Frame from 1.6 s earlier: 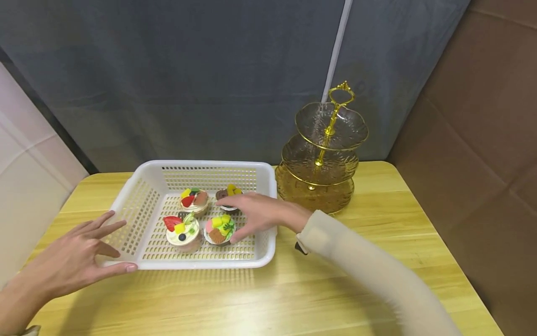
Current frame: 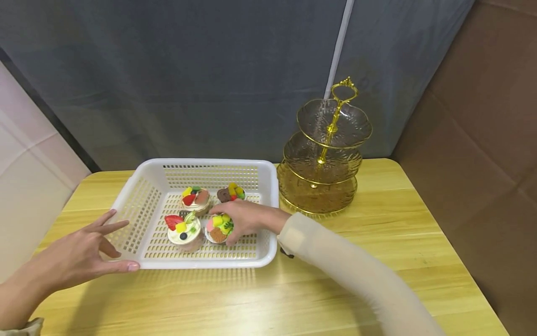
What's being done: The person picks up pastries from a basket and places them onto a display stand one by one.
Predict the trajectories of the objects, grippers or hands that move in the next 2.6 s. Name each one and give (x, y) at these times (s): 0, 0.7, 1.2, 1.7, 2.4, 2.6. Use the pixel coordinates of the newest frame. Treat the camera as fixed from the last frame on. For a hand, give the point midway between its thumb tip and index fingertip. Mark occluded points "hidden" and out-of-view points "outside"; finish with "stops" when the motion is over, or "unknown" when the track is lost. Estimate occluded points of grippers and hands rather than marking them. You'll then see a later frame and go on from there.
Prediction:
cupcake with yellow fruit, wafer and pink topping: (220, 229) (217, 226) (225, 215) (255, 198) (313, 157) hidden
right hand: (209, 228) (206, 228) (211, 218) (239, 199) (295, 160) unknown

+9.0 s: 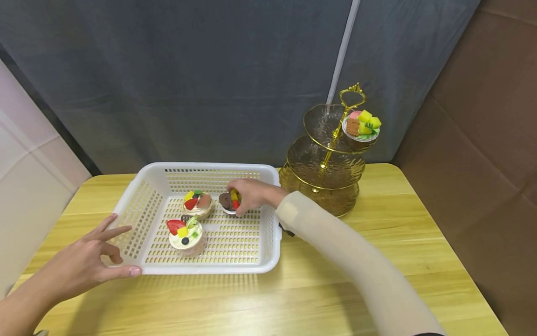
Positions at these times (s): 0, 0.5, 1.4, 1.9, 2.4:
chocolate cupcake with fruit topping: (232, 201) (229, 199) (241, 185) (262, 172) hidden
right hand: (221, 202) (218, 199) (224, 185) (244, 173) unknown

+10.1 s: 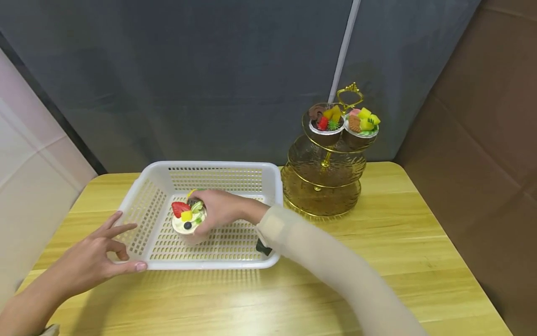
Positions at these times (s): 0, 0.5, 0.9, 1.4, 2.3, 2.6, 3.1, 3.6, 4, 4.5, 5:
white cream cupcake with strawberry and blueberry: (190, 220) (190, 203) (205, 194) (242, 184) (306, 179) (315, 176) (329, 174) (334, 170) (337, 167) (342, 165) (344, 164)
right hand: (181, 219) (182, 201) (196, 191) (232, 181) (295, 178) (306, 174) (317, 171) (323, 167) (327, 164) (332, 162) (333, 161)

